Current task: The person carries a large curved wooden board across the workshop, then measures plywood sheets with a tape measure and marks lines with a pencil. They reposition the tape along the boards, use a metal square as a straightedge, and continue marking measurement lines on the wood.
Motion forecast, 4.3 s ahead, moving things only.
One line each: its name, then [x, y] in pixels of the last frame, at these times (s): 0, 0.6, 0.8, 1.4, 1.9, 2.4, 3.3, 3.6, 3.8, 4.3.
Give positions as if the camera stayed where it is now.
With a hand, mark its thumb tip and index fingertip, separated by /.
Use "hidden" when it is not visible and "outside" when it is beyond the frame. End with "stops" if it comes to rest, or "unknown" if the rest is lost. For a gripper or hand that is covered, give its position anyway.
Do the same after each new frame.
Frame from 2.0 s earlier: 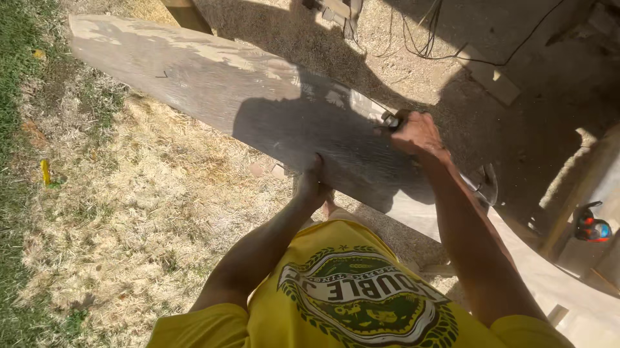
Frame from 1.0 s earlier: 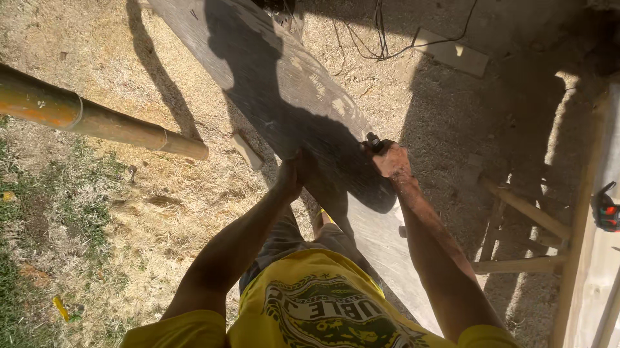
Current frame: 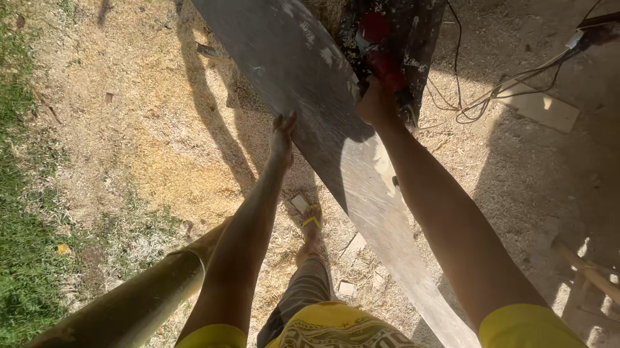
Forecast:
large curved wooden board: [329, 137] [341, 146] [292, 127] [292, 127] hidden hidden hidden hidden hidden hidden
claw hammer with black grip: [366, 87] [484, 251] [563, 321] outside outside outside outside outside stops
left hand: [293, 105]/[283, 106] [388, 162]/[376, 154] [477, 246]/[457, 258] outside outside outside outside outside outside outside
right hand: [356, 84]/[362, 78] [484, 174]/[488, 182] [584, 275]/[586, 276] outside outside outside outside outside outside outside

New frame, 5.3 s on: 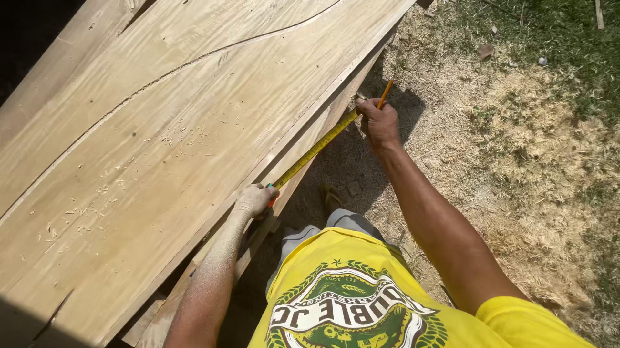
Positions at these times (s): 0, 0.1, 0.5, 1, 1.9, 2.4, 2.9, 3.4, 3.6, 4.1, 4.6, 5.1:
tape measure with yellow blade: [265, 196] [268, 200] [301, 152] [327, 100] [333, 51] [333, 45] [292, 97] [182, 215] [150, 249] [91, 314] outside outside
orange pencil: [385, 95] [401, 94] [350, 105] [371, 46] [377, 39] [374, 36] [338, 53] [237, 159] [210, 194] [140, 262] [88, 337] outside
left hand: [279, 191]/[269, 199] [279, 193]/[267, 209] [311, 141]/[297, 156] [331, 94]/[317, 114] [341, 43]/[322, 56] [342, 39]/[325, 53] [300, 89]/[283, 104] [196, 203]/[178, 214] [165, 236]/[147, 246] [108, 296]/[86, 309] outside outside
right hand: [358, 100]/[364, 107] [372, 94]/[377, 101] [326, 113]/[332, 125] [351, 57]/[352, 67] [361, 47]/[362, 55] [360, 45]/[361, 54] [324, 63]/[326, 70] [232, 175]/[237, 176] [210, 210]/[217, 208] [139, 278]/[139, 265] [97, 347]/[88, 315] outside/[66, 321]

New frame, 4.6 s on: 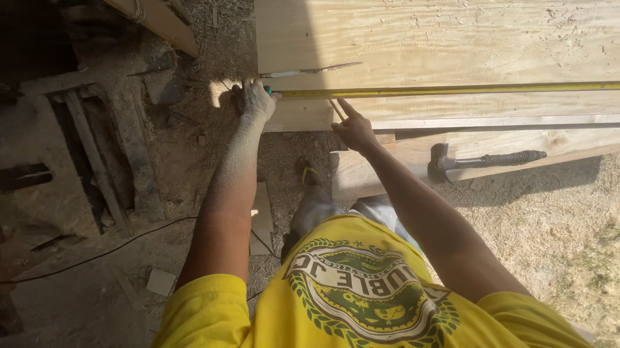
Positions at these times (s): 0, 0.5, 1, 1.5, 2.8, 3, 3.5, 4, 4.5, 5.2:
tape measure with yellow blade: [264, 93] [247, 90] [249, 88] [252, 99] stops
orange pencil: [337, 111] [319, 113] [315, 117] [313, 124] [316, 129] [315, 129] [316, 130] [318, 129] [323, 130] [323, 133]
left hand: [285, 93]/[262, 84] [265, 91]/[242, 80] [263, 93]/[246, 85] [267, 101]/[238, 84] [265, 104]/[241, 91] stops
right hand: [330, 124]/[339, 92] [315, 122]/[327, 80] [318, 128]/[323, 82] [317, 132]/[321, 90] [327, 141]/[318, 96] [326, 143]/[317, 95] [328, 143]/[318, 95] [332, 141]/[319, 97] [335, 143]/[322, 100] [336, 146]/[322, 101]

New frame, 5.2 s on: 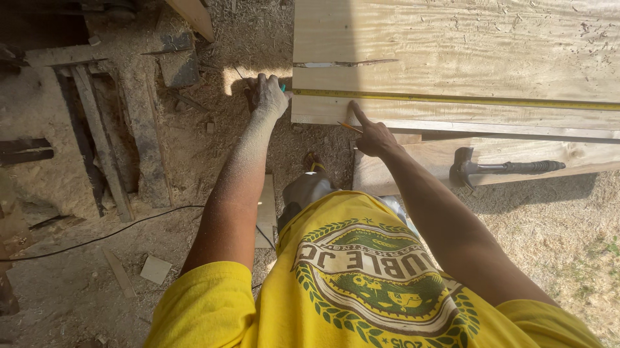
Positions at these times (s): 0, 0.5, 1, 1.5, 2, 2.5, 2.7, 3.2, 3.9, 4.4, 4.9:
left hand: [297, 93]/[275, 78] [296, 93]/[273, 81] [304, 90]/[280, 81] [309, 87]/[280, 75] [310, 89]/[280, 77] [309, 92]/[280, 75] [307, 94]/[277, 75] [305, 94]/[275, 76] [302, 90]/[277, 77] stops
right hand: [362, 142]/[351, 96] [360, 143]/[352, 96] [361, 143]/[352, 96] [361, 143]/[351, 95] [361, 144]/[351, 95] [359, 144]/[351, 95] [358, 145]/[352, 96] [357, 144]/[351, 95] [359, 145]/[352, 96] [360, 135]/[340, 96] [337, 121]/[311, 91]

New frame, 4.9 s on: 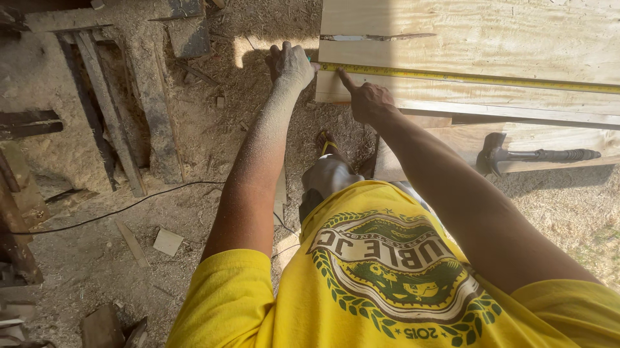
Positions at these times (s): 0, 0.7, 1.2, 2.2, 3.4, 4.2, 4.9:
tape measure with yellow blade: [306, 62] [304, 61] [304, 62] [305, 63] [544, 100] outside outside
orange pencil: hidden hidden hidden hidden [566, 180] outside outside
left hand: [326, 64]/[297, 53] [324, 64]/[295, 51] [323, 66]/[294, 57] [326, 67]/[297, 53] [571, 110]/[541, 93] outside outside
right hand: [363, 102]/[336, 68] [351, 102]/[329, 64] [346, 102]/[322, 65] [362, 111]/[340, 69] [561, 195]/[580, 176] outside outside

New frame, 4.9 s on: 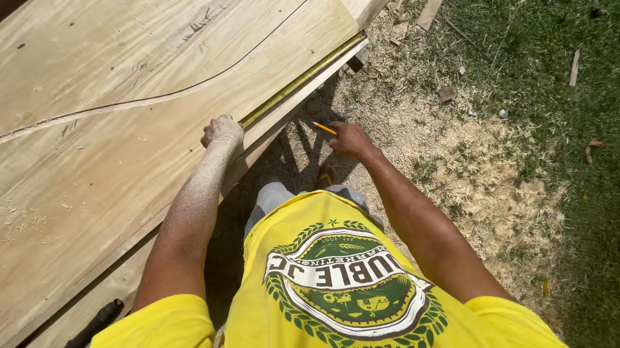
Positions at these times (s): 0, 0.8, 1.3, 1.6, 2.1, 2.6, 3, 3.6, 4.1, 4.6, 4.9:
tape measure with yellow blade: [230, 129] [229, 137] [257, 119] [265, 115] [253, 119] stops
orange pencil: [325, 129] [329, 52] [331, 45] [327, 42] [318, 32] [307, 38] [306, 43] [303, 44] [302, 44] [303, 42] [305, 38]
left hand: [241, 125]/[231, 123] [244, 127]/[230, 129] [271, 110]/[255, 113] [275, 106]/[260, 107] [268, 110]/[248, 118] stops
right hand: [332, 139]/[329, 119] [329, 57]/[332, 43] [328, 52]/[331, 46] [325, 50]/[330, 46] [312, 37]/[314, 45] [292, 56]/[295, 58] [293, 63]/[295, 62] [294, 64]/[293, 63] [293, 67]/[293, 63] [292, 65]/[293, 60] [292, 60]/[294, 57]

